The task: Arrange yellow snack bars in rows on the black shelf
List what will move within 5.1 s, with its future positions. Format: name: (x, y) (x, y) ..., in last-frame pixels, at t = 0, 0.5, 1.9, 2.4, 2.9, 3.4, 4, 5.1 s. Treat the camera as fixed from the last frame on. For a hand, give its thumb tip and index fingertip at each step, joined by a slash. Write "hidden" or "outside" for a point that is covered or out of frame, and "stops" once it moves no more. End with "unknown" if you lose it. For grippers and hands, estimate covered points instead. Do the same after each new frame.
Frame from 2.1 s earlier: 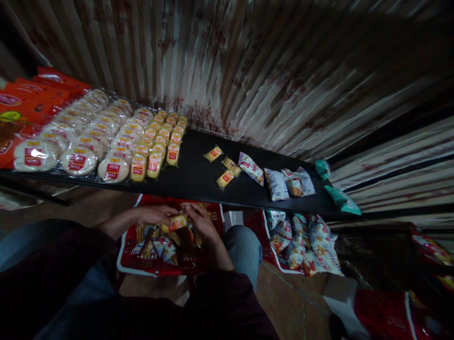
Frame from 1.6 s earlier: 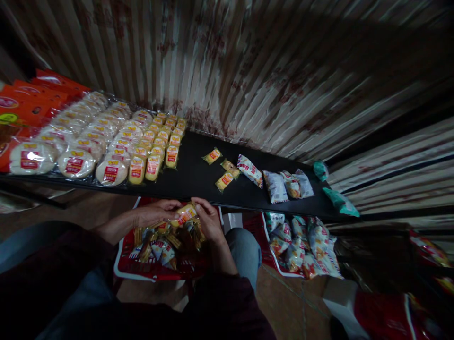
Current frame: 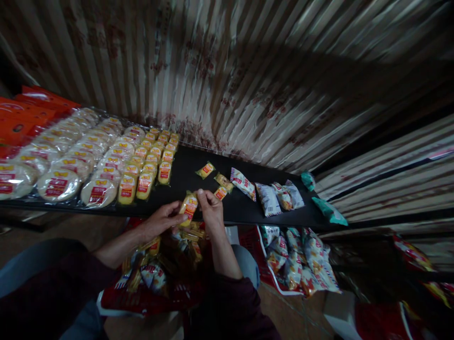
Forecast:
yellow snack bar: (189, 209) (183, 203) (180, 196) (180, 193) (176, 194) (178, 194) (177, 193) (174, 190)
left hand: (190, 216)/(190, 214) (184, 206)/(189, 204) (179, 199)/(181, 202) (178, 197)/(177, 201) (177, 199)/(175, 198) (174, 199)/(177, 194) (174, 201)/(177, 193) (171, 204)/(170, 194)
right hand: (200, 190)/(194, 195) (191, 207)/(187, 200) (179, 213)/(184, 198) (179, 209)/(183, 195) (177, 210)/(180, 198) (187, 209)/(191, 195) (186, 211)/(180, 199) (174, 204)/(175, 196)

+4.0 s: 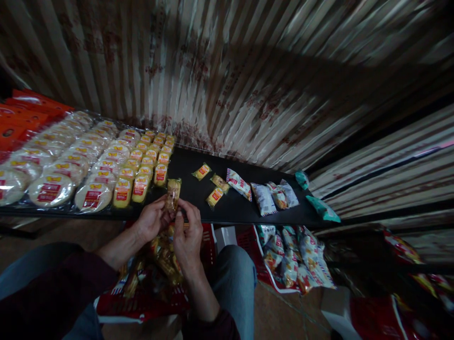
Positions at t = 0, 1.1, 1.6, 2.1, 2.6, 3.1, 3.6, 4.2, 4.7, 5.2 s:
yellow snack bar: (173, 195) (170, 193) (170, 187) (165, 181) (163, 179) (161, 179) (161, 178) (160, 178) (157, 182) (157, 182)
left hand: (170, 203)/(173, 195) (167, 206)/(166, 196) (160, 206)/(164, 191) (157, 205)/(163, 188) (155, 208)/(163, 186) (155, 209)/(164, 185) (155, 208)/(164, 185) (156, 208)/(164, 184) (161, 218)/(173, 198) (160, 246)/(172, 246)
right hand: (182, 213)/(176, 201) (170, 206)/(171, 198) (166, 195)/(166, 191) (167, 187)/(168, 182) (164, 187)/(167, 180) (166, 188)/(165, 185) (166, 188)/(167, 179) (164, 187)/(164, 179) (171, 200)/(168, 191) (171, 244)/(166, 237)

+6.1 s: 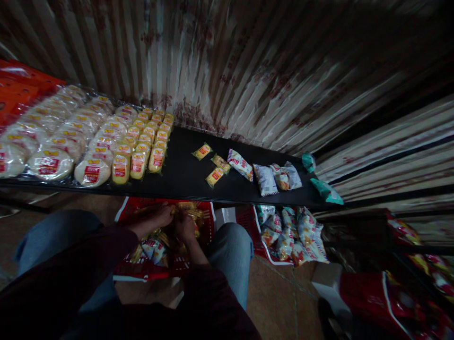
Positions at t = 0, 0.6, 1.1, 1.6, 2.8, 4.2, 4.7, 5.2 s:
yellow snack bar: hidden (171, 213) (177, 217) (180, 215) (176, 198) (159, 177) (161, 175) (160, 172)
left hand: (170, 216)/(176, 210) (167, 216)/(168, 213) (167, 226)/(178, 218) (169, 226)/(178, 220) (170, 191)/(170, 180) (156, 184)/(155, 175) (157, 183)/(155, 174) (160, 184)/(157, 172)
right hand: (179, 221)/(177, 210) (182, 212)/(179, 209) (182, 214)/(182, 207) (185, 222)/(189, 204) (184, 204)/(184, 204) (164, 183)/(166, 181) (165, 181)/(166, 178) (169, 182)/(166, 178)

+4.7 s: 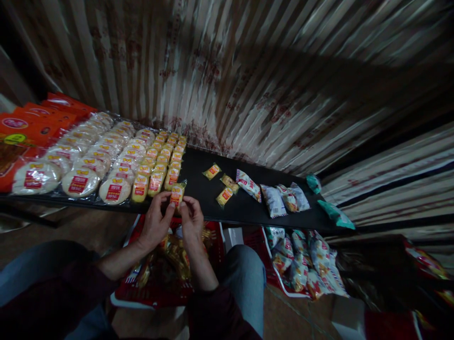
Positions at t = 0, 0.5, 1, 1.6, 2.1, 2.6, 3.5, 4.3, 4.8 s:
yellow snack bar: (177, 195) (177, 193) (174, 192) (175, 199) (182, 199) (180, 197) (174, 189) (172, 186) (169, 186)
left hand: (173, 203)/(171, 195) (176, 204)/(173, 193) (174, 202)/(170, 192) (171, 201)/(172, 193) (179, 204)/(184, 197) (178, 203)/(177, 200) (166, 204)/(172, 191) (165, 204)/(172, 193) (163, 206)/(171, 191)
right hand: (182, 202)/(182, 199) (186, 203)/(182, 199) (182, 203)/(179, 197) (186, 206)/(185, 200) (193, 206)/(192, 199) (189, 206)/(185, 200) (175, 198)/(175, 191) (174, 194)/(176, 188) (172, 194)/(174, 188)

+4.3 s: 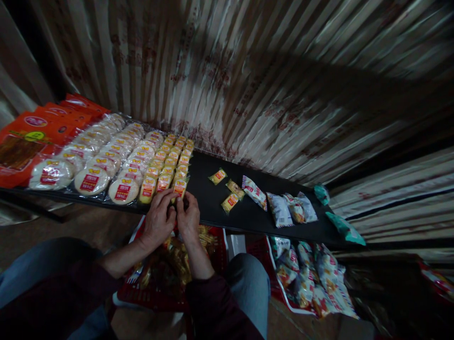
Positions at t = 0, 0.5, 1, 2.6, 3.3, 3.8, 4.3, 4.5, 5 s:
yellow snack bar: (179, 189) (176, 189) (176, 189) (173, 195) stops
yellow snack bar: hidden hidden hidden (169, 236) (182, 240) (184, 243) (190, 240) (189, 240) (193, 239)
left hand: (171, 207)/(179, 196) (169, 209)/(178, 194) (169, 211)/(180, 195) (166, 245)/(170, 236) (180, 247)/(187, 236) (182, 241)/(187, 242) (188, 227)/(192, 235) (188, 229)/(191, 234) (194, 223)/(193, 234)
right hand: (181, 198)/(182, 192) (178, 197)/(180, 191) (180, 198)/(182, 189) (171, 252)/(168, 243) (189, 241)/(189, 236) (198, 241)/(199, 237) (203, 242)/(199, 240) (203, 243)/(198, 242) (200, 245)/(198, 244)

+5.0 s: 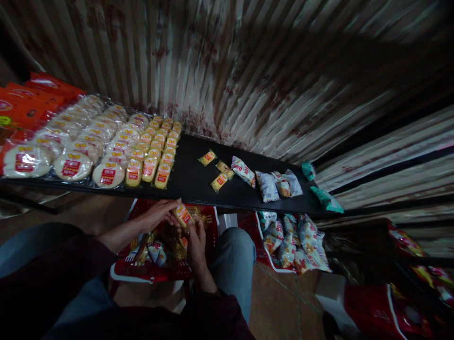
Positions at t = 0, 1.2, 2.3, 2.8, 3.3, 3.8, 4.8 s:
yellow snack bar: (184, 216) (188, 214) (194, 211) (202, 206) (191, 200) (192, 198) (199, 171)
left hand: (183, 201)/(183, 212) (184, 199)/(184, 203) (189, 191)/(188, 199) (196, 210)/(197, 206) (189, 205)/(190, 199) (189, 199)/(192, 194) (197, 175)/(196, 174)
right hand: (191, 221)/(189, 220) (190, 222)/(191, 214) (195, 222)/(196, 218) (199, 218)/(202, 212) (192, 219)/(195, 207) (197, 215)/(199, 205) (203, 184)/(203, 175)

